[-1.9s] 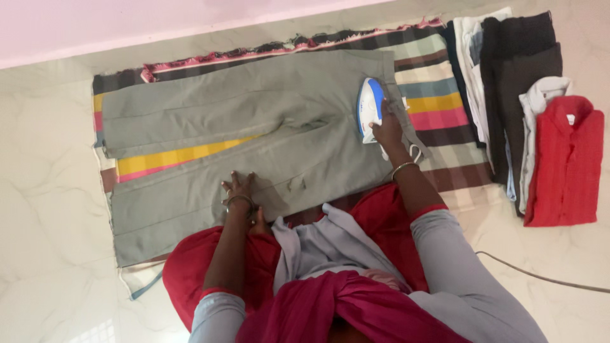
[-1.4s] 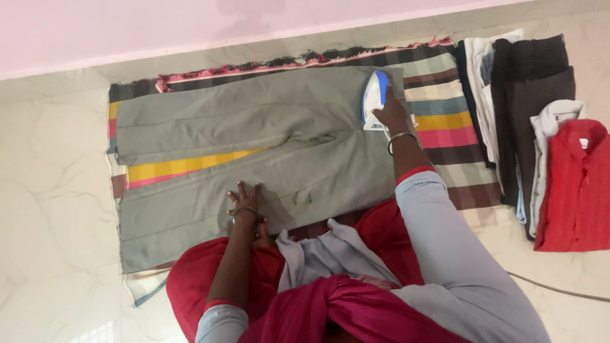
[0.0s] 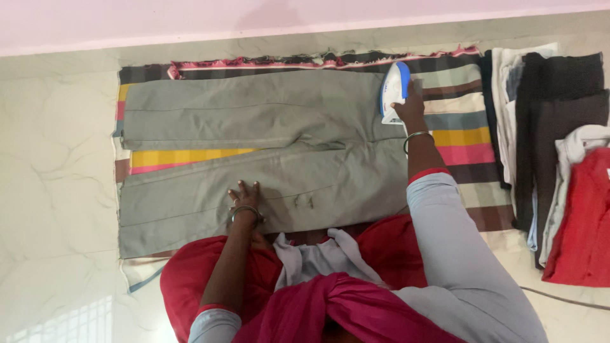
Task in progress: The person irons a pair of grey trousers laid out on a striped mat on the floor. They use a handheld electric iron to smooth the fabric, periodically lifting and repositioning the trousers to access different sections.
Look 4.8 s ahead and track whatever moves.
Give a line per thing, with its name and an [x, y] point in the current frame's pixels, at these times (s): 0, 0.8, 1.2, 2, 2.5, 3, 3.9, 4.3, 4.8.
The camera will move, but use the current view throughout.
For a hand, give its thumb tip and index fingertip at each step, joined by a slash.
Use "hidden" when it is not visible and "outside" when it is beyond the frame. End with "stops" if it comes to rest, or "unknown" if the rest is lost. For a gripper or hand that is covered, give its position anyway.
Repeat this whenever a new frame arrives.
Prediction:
blue and white electric iron: [395, 91] [366, 141] [370, 115] [357, 145] [368, 174] [512, 180] [485, 168] [474, 166] [473, 177]
left hand: [264, 222]/[257, 183] [262, 217]/[255, 178] [262, 219]/[254, 179] [268, 213]/[252, 175] [263, 213]/[253, 172] [264, 211]/[254, 170] [259, 220]/[248, 178] [261, 220]/[249, 178] [284, 202]/[272, 170]
right hand: [386, 102]/[412, 70] [370, 148]/[383, 120] [372, 123]/[389, 95] [370, 146]/[377, 138] [374, 171]/[380, 163] [501, 199]/[522, 193] [466, 163]/[487, 156] [454, 167]/[478, 159] [447, 148]/[457, 144]

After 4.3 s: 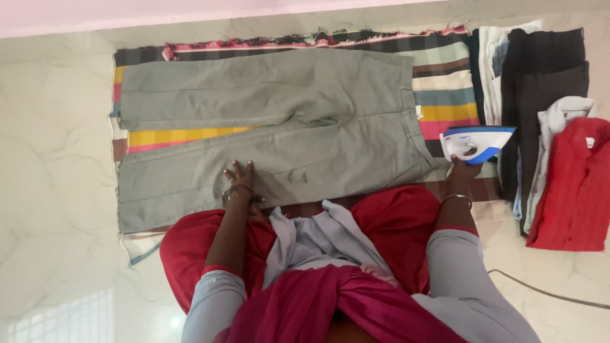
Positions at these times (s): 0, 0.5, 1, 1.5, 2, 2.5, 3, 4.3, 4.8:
grey trousers: [281, 126] [281, 126] [283, 130] [284, 131] [278, 134] [276, 153] [280, 151] [257, 145] [283, 162]
left hand: [264, 202]/[251, 161] [286, 185]/[274, 153] [293, 196]/[279, 158] [294, 198]/[281, 160] [293, 199]/[280, 160] [253, 146]/[256, 146] [231, 143]/[222, 137] [93, 127]/[80, 123] [137, 185]/[132, 192]
right hand: [455, 148]/[478, 141] [449, 128]/[458, 125] [402, 106]/[410, 100] [400, 85]/[413, 82] [404, 99]/[413, 85] [400, 159]/[393, 164] [413, 150]/[423, 134] [406, 171]/[410, 168] [405, 163]/[417, 161]

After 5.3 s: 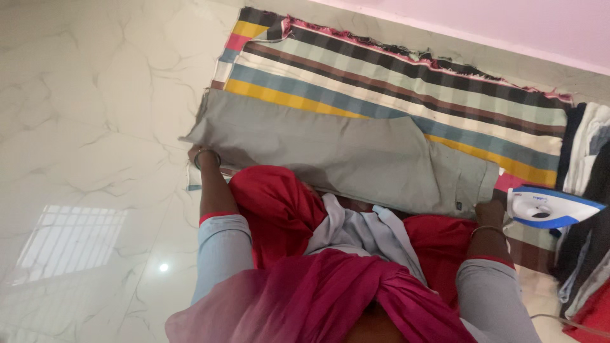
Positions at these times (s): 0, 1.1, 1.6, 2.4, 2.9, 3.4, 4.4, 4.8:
grey trousers: [343, 155] [348, 154] [353, 157] [409, 114] [373, 107] [389, 111] [372, 136] [389, 136]
left hand: [209, 137]/[204, 139] [220, 138]/[219, 149] [213, 137]/[213, 149] [154, 52]/[159, 57] [162, 24]/[161, 30] [217, 87]/[217, 87] [232, 121]/[219, 119] [318, 116]/[329, 102]
right hand: [471, 200]/[484, 203] [476, 205]/[488, 205] [498, 196]/[492, 198] outside outside [558, 166]/[581, 163] [503, 197]/[511, 197] [523, 193]/[537, 185]

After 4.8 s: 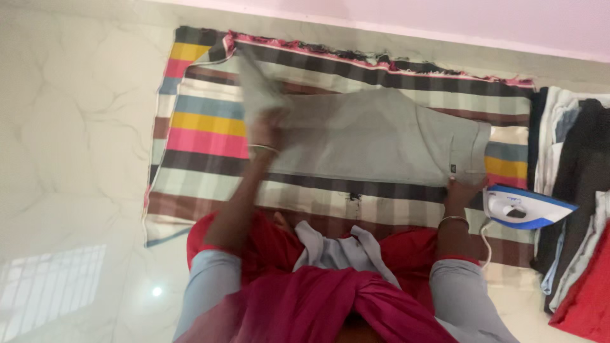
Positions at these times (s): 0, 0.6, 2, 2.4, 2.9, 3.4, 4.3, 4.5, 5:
grey trousers: [348, 136] [341, 132] [330, 140] stops
left hand: [275, 127]/[283, 113] [232, 105]/[235, 96] [216, 139]/[187, 111] [234, 169]/[202, 123] [187, 155]/[171, 160] [181, 151]/[179, 127] [225, 146]/[205, 131] [221, 149]/[193, 136] [193, 166]/[159, 172]
right hand: [476, 171]/[488, 162] [459, 164]/[481, 155] [415, 134]/[443, 127] [411, 138]/[429, 126] [365, 173]/[376, 155] [370, 174]/[380, 157] [368, 175]/[378, 158] [364, 175]/[373, 157] [352, 176]/[367, 155]

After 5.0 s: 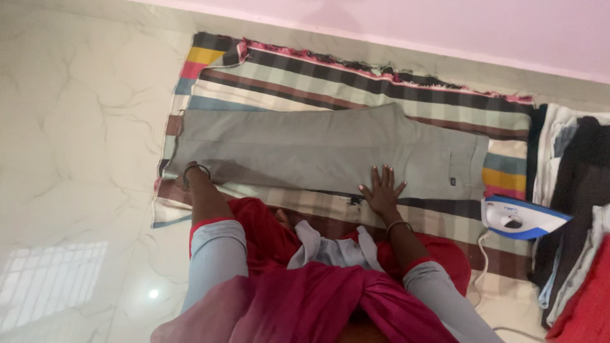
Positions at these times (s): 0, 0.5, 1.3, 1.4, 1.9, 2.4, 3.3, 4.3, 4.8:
blue and white electric iron: [522, 217] [522, 217] [522, 217] [522, 217] [512, 196] [454, 148] [420, 150] [467, 153] [460, 158]
left hand: [202, 165]/[169, 169] [203, 171]/[171, 167] [286, 173]/[273, 139] [286, 172]/[272, 139] [285, 178]/[281, 155] [293, 170]/[290, 148] [300, 170]/[289, 145] [328, 171]/[317, 136] [297, 157]/[289, 135]
right hand: [358, 184]/[375, 163] [359, 185]/[376, 164] [454, 184]/[498, 196] [502, 200]/[553, 234] [495, 199]/[518, 197] [455, 152]/[471, 132] [418, 152]/[431, 133] [468, 153]/[484, 133] [453, 162]/[477, 146]

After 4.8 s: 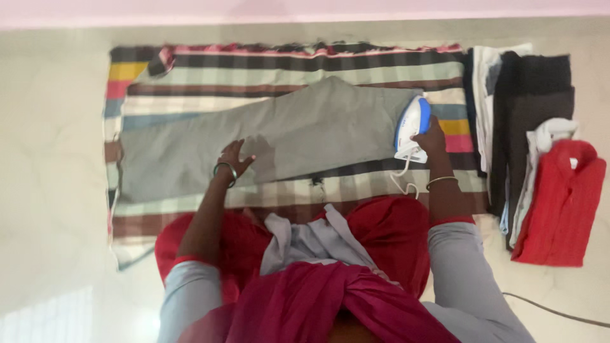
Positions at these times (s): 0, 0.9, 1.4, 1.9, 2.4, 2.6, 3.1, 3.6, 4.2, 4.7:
blue and white electric iron: [413, 128] [306, 129] [318, 108] [275, 141] [273, 127] [316, 118] [280, 130] [200, 149] [156, 171] [165, 147]
left hand: [257, 159]/[244, 138] [234, 191]/[226, 160] [234, 193]/[228, 163] [233, 192]/[226, 165] [230, 194]/[224, 166] [231, 192]/[224, 166] [226, 171]/[213, 165] [203, 200]/[194, 205] [200, 197]/[190, 202] [191, 193]/[186, 194]
right hand: [409, 132]/[428, 111] [308, 146]/[318, 116] [317, 121]/[329, 90] [281, 159]/[286, 129] [279, 143]/[281, 113] [317, 130]/[328, 104] [284, 145]/[293, 118] [208, 165]/[207, 134] [186, 169]/[157, 153] [179, 162]/[168, 131]

